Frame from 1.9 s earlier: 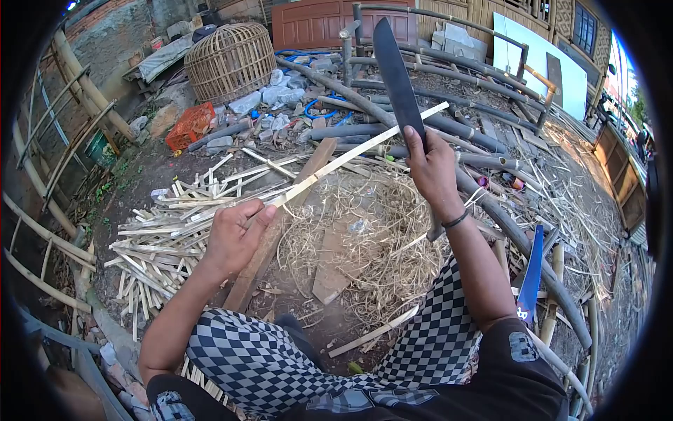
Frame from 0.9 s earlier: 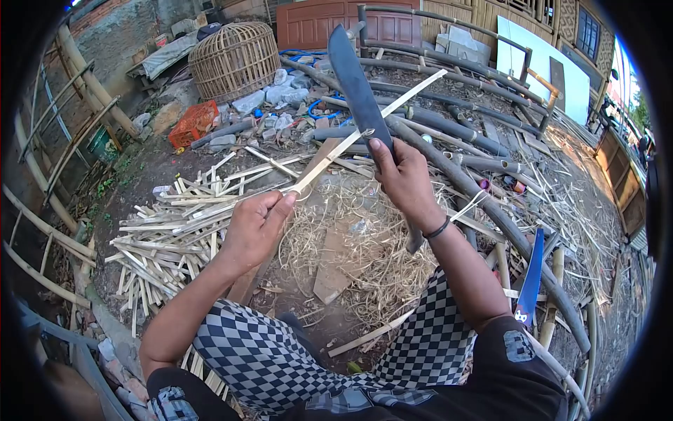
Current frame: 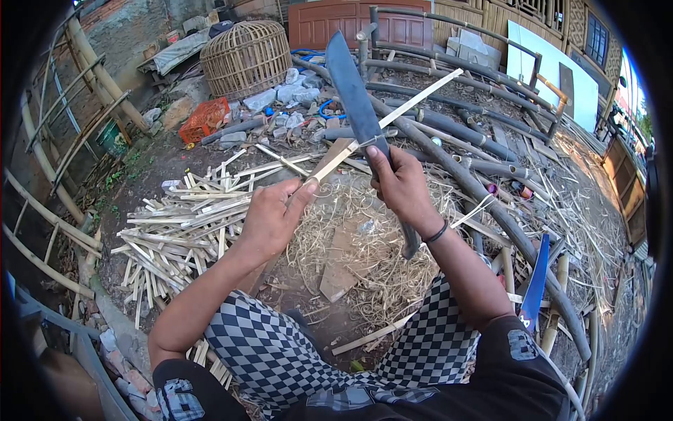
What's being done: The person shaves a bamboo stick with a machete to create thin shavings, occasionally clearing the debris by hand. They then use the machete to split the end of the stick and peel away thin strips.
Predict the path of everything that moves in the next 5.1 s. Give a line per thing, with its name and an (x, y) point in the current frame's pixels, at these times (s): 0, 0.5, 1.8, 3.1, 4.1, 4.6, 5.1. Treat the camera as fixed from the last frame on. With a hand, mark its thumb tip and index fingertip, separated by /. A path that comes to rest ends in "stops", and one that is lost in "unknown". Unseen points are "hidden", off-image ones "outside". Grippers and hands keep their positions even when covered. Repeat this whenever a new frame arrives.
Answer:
machete: (369, 135) (368, 132) (377, 130) (365, 139) (358, 146) (359, 158) (400, 149)
thin pale bamboo strip: (373, 129) (374, 120) (368, 119) (380, 136) (371, 122) (339, 117) (290, 159)
left hand: (312, 182)/(294, 204) (317, 179)/(299, 200) (317, 172)/(295, 195) (327, 180)/(312, 192) (312, 169)/(306, 192) (311, 157)/(310, 175) (297, 149)/(302, 160)
right hand: (374, 142)/(376, 160) (370, 144)/(373, 162) (376, 140)/(376, 162) (359, 150)/(368, 175) (358, 154)/(373, 185) (362, 170)/(380, 195) (399, 160)/(410, 196)

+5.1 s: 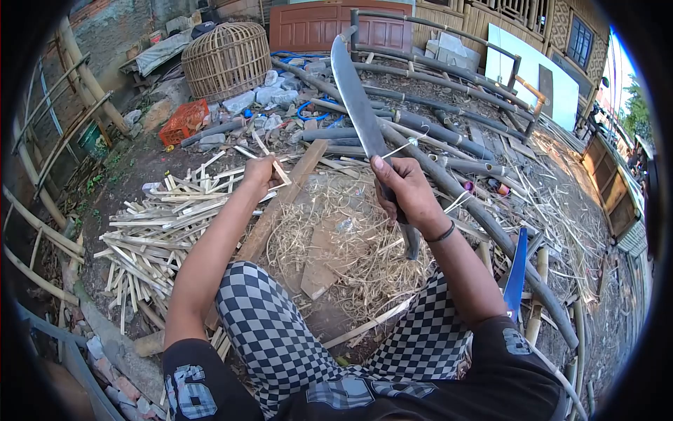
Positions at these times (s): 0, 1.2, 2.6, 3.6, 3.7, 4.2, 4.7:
machete: (374, 145) (421, 169) (397, 168) (390, 168) (381, 169) (357, 175) (355, 174)
thin pale bamboo strip: (269, 158) (298, 88) (321, 107) (212, 152) (193, 222) (176, 372) hidden
left hand: (276, 148)/(280, 159) (288, 103)/(294, 117) (307, 133)/(317, 137) (175, 224)/(185, 226) (165, 296)/(168, 296) outside/(156, 420) (206, 264)/(197, 267)
right hand: (374, 155)/(384, 189) (439, 126)/(424, 141) (398, 134)/(394, 144) (389, 131)/(380, 144) (378, 133)/(372, 145) (349, 143)/(346, 154) (348, 146)/(346, 157)

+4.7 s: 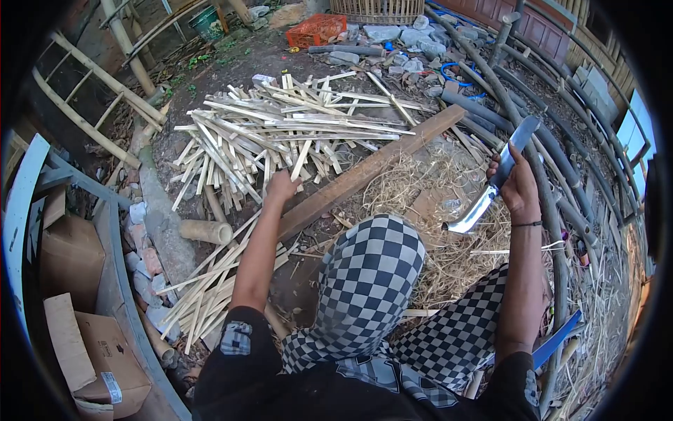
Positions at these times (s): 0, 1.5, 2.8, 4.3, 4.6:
machete: (503, 172) (513, 179) (498, 172) (487, 157) (480, 159)
flat tan bamboo stick: (301, 159) (418, 104) (476, 171) (455, 167) (452, 169)
left hand: (298, 177)/(287, 176) outside (494, 119)/(502, 98) (492, 116)/(490, 105) (486, 116)/(484, 103)
right hand: (509, 140)/(501, 149) (526, 152)/(507, 149) (503, 173)/(501, 154) (488, 162)/(493, 153) (481, 164)/(487, 153)

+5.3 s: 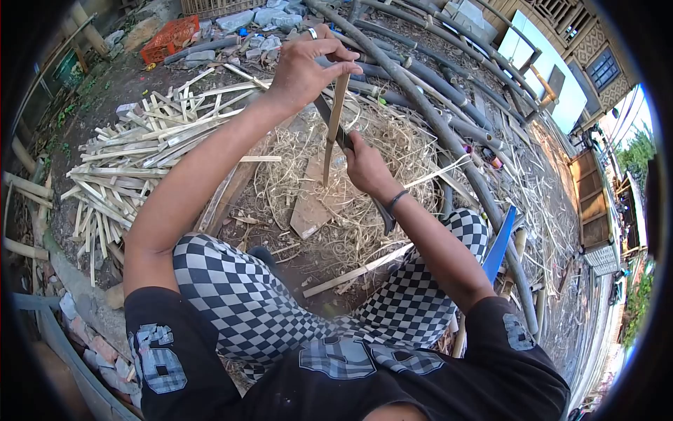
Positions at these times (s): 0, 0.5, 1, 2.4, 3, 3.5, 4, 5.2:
machete: (345, 142) (338, 162) (332, 179) (388, 97) (371, 95) (354, 111) (361, 109) (369, 138)
flat tan bamboo stick: (333, 128) (326, 129) (324, 122) (371, 125) (365, 114) (352, 106) (365, 110) (350, 119)
left hand: (359, 67)/(352, 56) (352, 73)/(347, 61) (342, 64)/(337, 54) (378, 79)/(389, 70) (368, 80)/(378, 68) (352, 64)/(359, 54) (362, 77)/(371, 67) (345, 70)/(350, 53)
right hand: (349, 146)/(351, 134) (342, 168)/(344, 156) (335, 191)/(339, 179) (388, 117)/(398, 99) (367, 118)/(374, 105) (356, 119)/(365, 105) (358, 128)/(365, 115) (367, 142)/(372, 131)

